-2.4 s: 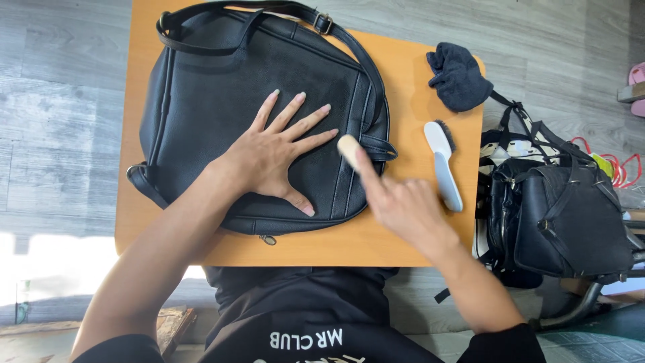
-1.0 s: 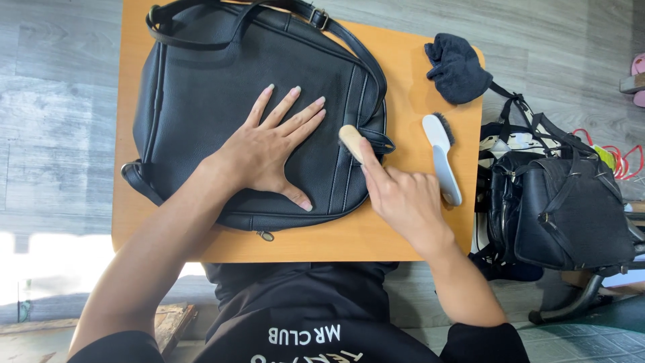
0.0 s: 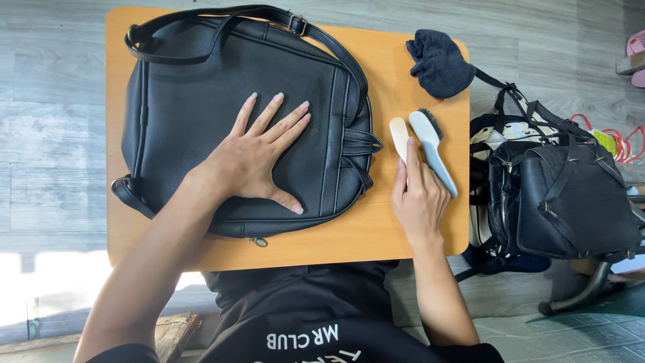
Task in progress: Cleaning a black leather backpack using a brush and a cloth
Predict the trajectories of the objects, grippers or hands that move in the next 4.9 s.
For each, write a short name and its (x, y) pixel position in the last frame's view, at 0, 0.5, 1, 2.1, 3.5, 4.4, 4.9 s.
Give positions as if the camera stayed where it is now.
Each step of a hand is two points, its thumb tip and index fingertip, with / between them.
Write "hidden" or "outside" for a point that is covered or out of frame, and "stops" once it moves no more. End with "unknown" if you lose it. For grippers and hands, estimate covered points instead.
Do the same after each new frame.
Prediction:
dark navy cloth: (440, 64) (440, 64) (435, 58) (324, 98) (316, 166) (323, 89) (321, 182)
right hand: (406, 162)/(414, 138) (398, 166)/(413, 146) (412, 81)/(447, 36) (342, 88)/(335, 60) (324, 195)/(319, 166) (335, 96)/(334, 87) (326, 225)/(321, 189)

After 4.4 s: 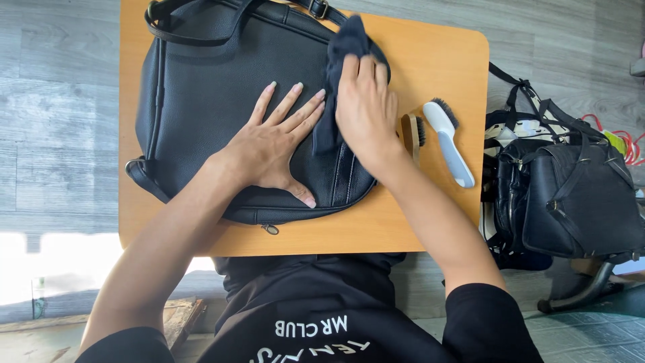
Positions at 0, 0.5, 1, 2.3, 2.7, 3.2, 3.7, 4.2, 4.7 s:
dark navy cloth: (341, 76) (335, 170) (341, 157) (468, 69) (470, 71) (468, 73) (465, 72) (464, 70) (462, 78)
left hand: (309, 210)/(322, 105) (307, 209)/(325, 105) (308, 212)/(324, 103) (381, 206)/(391, 197) (363, 196)/(374, 183) (354, 199)/(353, 193) (341, 198)/(352, 188) (298, 209)/(310, 152) (297, 151)/(301, 137)
right hand: (352, 83)/(351, 73) (337, 215)/(334, 177) (339, 189)/(338, 157) (461, 91)/(471, 80) (460, 96)/(466, 84) (457, 96)/(462, 87) (456, 97)/(458, 87) (457, 94)/(459, 86) (377, 141)/(377, 120)

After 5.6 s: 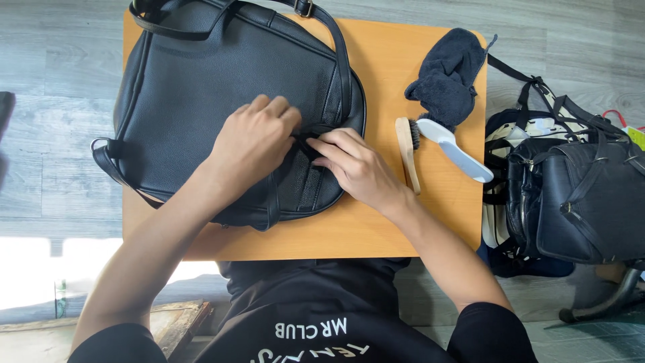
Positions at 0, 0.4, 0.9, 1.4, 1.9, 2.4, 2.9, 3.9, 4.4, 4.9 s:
small wooden brush: (408, 153) (408, 153) (408, 153) (408, 153) (408, 153) (408, 153) (408, 153) (372, 97) (362, 117) (363, 104)
white and grey-blue brush: (453, 150) (453, 150) (453, 150) (453, 150) (453, 150) (453, 150) (443, 141) (451, 155) stops
left hand: (283, 135)/(289, 120) (312, 150)/(321, 126) (320, 155)/(315, 135) (321, 157)/(314, 133) (300, 155)/(316, 107) (335, 160)/(327, 105) (319, 140)/(333, 105) (320, 146)/(328, 106) stops
right hand: (316, 157)/(308, 140) (315, 160)/(313, 148) (331, 130)/(314, 119) (328, 152)/(327, 100) (317, 149)/(326, 98) (348, 128)/(351, 89) (438, 139)/(438, 129) (374, 104)/(379, 73) (364, 123)/(353, 102) (371, 116)/(361, 98)

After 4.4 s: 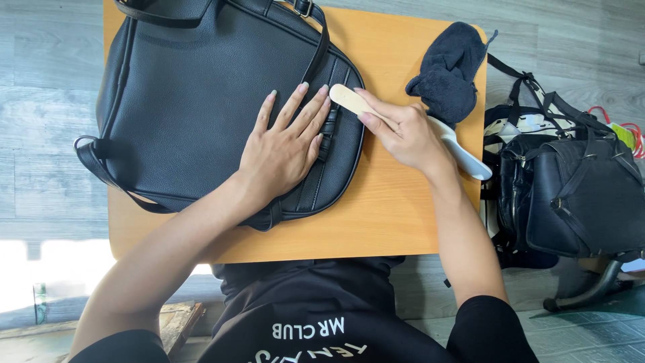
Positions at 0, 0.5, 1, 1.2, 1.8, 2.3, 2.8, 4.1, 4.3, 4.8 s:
small wooden brush: (367, 109) (368, 95) (368, 105) (371, 89) (376, 119) (374, 118) (371, 137) (340, 207) (354, 185) (365, 173)
right hand: (366, 115)/(354, 94) (373, 108)/(363, 89) (370, 113)/(363, 87) (373, 98)/(371, 70) (381, 128)/(369, 108) (377, 129)/(365, 105) (377, 143)/(363, 127) (346, 215)/(329, 197) (356, 198)/(346, 184) (368, 184)/(357, 160)

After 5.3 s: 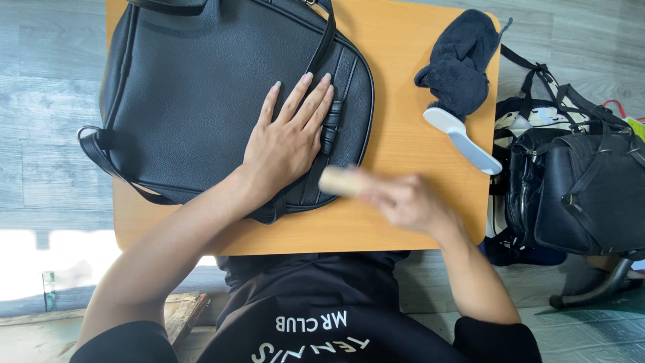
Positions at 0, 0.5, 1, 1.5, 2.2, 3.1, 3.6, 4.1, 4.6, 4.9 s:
small wooden brush: (358, 186) (350, 200) (385, 135) (387, 96) (374, 134) (380, 115) (364, 158) (368, 125) (372, 140) (372, 113)
right hand: (359, 195)/(348, 180) (356, 209)/(340, 191) (389, 145)/(380, 121) (388, 104)/(382, 81) (384, 143)/(370, 122) (384, 122)/(379, 100) (373, 163)/(369, 159) (375, 133)/(365, 114) (378, 146)/(371, 130) (373, 122)/(370, 90)

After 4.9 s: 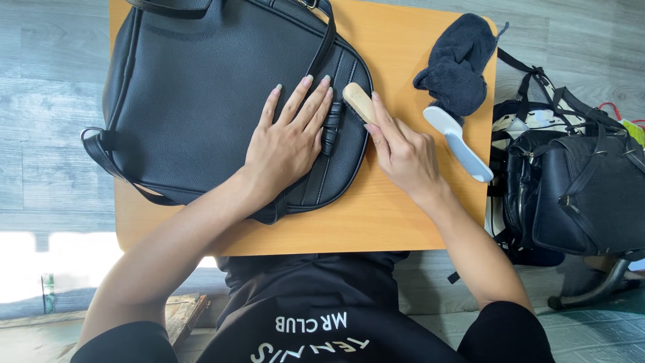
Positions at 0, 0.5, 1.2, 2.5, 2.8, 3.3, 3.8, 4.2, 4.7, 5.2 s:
small wooden brush: (369, 114) (348, 159) (363, 141) (347, 192) (349, 192) (342, 207) (336, 222) (341, 205) (341, 209) (372, 169)
right hand: (371, 124)/(367, 92) (351, 167)/(343, 138) (369, 145)/(358, 124) (356, 198)/(350, 191) (357, 198)/(346, 188) (349, 212)/(343, 204) (341, 229)/(325, 210) (347, 211)/(340, 198) (347, 214)/(337, 197) (378, 175)/(372, 158)

